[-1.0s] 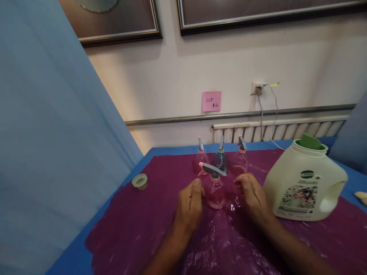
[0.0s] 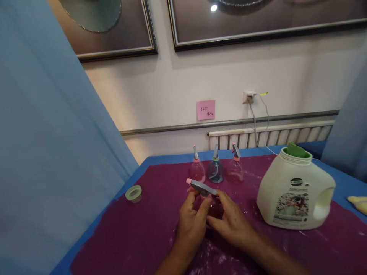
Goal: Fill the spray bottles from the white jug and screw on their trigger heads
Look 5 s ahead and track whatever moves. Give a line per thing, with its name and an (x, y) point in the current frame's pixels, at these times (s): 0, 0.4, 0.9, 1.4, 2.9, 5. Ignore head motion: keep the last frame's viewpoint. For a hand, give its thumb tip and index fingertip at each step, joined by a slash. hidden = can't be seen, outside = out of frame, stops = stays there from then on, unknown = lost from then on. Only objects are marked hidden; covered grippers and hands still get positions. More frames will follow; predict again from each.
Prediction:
grey and pink trigger head: (202, 189) (178, 186) (151, 183) (171, 224) (152, 236) (152, 236)
left hand: (210, 196)/(207, 191) (192, 191)/(183, 184) (167, 184)/(158, 178) (162, 228)/(171, 220) (219, 218)/(210, 181) (217, 216)/(209, 189)
right hand: (208, 216)/(207, 194) (207, 218)/(206, 191) (208, 213)/(210, 190) (209, 213)/(214, 190) (230, 196)/(228, 179) unknown

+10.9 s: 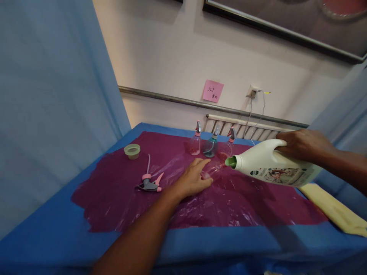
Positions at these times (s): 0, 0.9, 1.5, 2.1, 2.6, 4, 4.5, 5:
clear pink bottle body: (212, 170) (212, 169) (212, 169) (212, 169) (212, 169) (209, 168) (203, 169) (203, 168)
white jug with green spout: (274, 163) (274, 163) (274, 163) (274, 162) (273, 161) (262, 164) (263, 158) (267, 159)
left hand: (211, 180)/(211, 161) (212, 181)/(212, 161) (212, 181)/(212, 161) (212, 181)/(212, 161) (213, 180)/(212, 161) (210, 179)/(208, 158) (204, 176)/(202, 157) (205, 175)/(201, 157)
right hand: (276, 147)/(282, 148) (276, 146)/(282, 148) (276, 145)/(281, 147) (276, 145)/(281, 146) (274, 144)/(281, 146) (269, 152)/(268, 153) (270, 156)/(271, 161) (274, 159)/(273, 160)

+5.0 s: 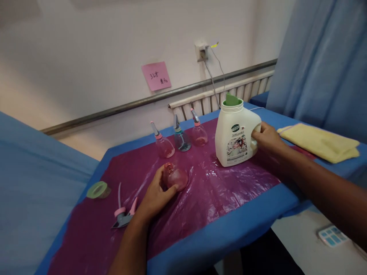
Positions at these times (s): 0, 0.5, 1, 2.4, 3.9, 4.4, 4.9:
grey and pink trigger head: (124, 218) (124, 218) (124, 218) (99, 195) (162, 156) (163, 156) (161, 162)
left hand: (177, 184)/(169, 165) (181, 189)/(173, 166) (173, 194)/(167, 164) (99, 207)/(98, 187) (166, 158)/(163, 153) (167, 158)/(167, 157) (174, 166)/(166, 162)
right hand: (244, 129)/(246, 128) (222, 173)/(218, 159) (176, 184)/(174, 160) (178, 192)/(174, 168) stops

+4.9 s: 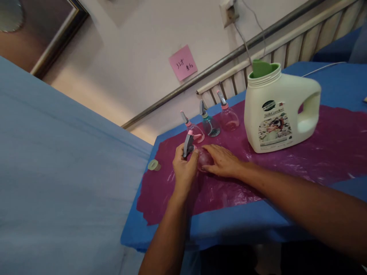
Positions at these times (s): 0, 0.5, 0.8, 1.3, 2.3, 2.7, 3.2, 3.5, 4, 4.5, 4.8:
grey and pink trigger head: (188, 144) (188, 141) (187, 139) (188, 142) (189, 141) (189, 140) (188, 141) (194, 139) stops

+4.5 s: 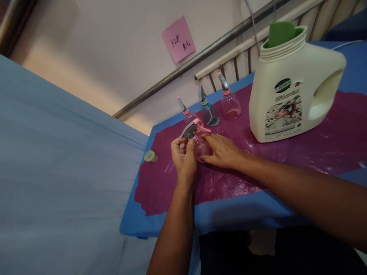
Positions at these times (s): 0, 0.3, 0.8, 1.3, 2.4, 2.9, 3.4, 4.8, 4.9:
clear pink bottle body: (202, 149) (203, 148) (202, 150) (203, 150) (169, 138) (168, 136) stops
grey and pink trigger head: (192, 130) (191, 131) (190, 133) (191, 132) (151, 123) (153, 122) stops
pink spray bottle with trigger: (190, 118) (190, 118) (190, 118) (190, 118) (190, 118) (190, 118) (192, 116) (198, 142) (200, 143)
left hand: (193, 138)/(186, 140) (196, 138)/(190, 136) (195, 139)/(194, 133) (196, 139)/(193, 137) (160, 126)/(155, 130) (169, 134)/(163, 136) (187, 109)/(185, 113) (195, 140)/(193, 136) (196, 139)/(190, 139)
right hand: (201, 158)/(200, 139) (202, 157)/(200, 139) (202, 157)/(196, 133) (201, 158)/(196, 133) (199, 157)/(192, 142) (199, 158)/(192, 145) (201, 154)/(195, 143) stops

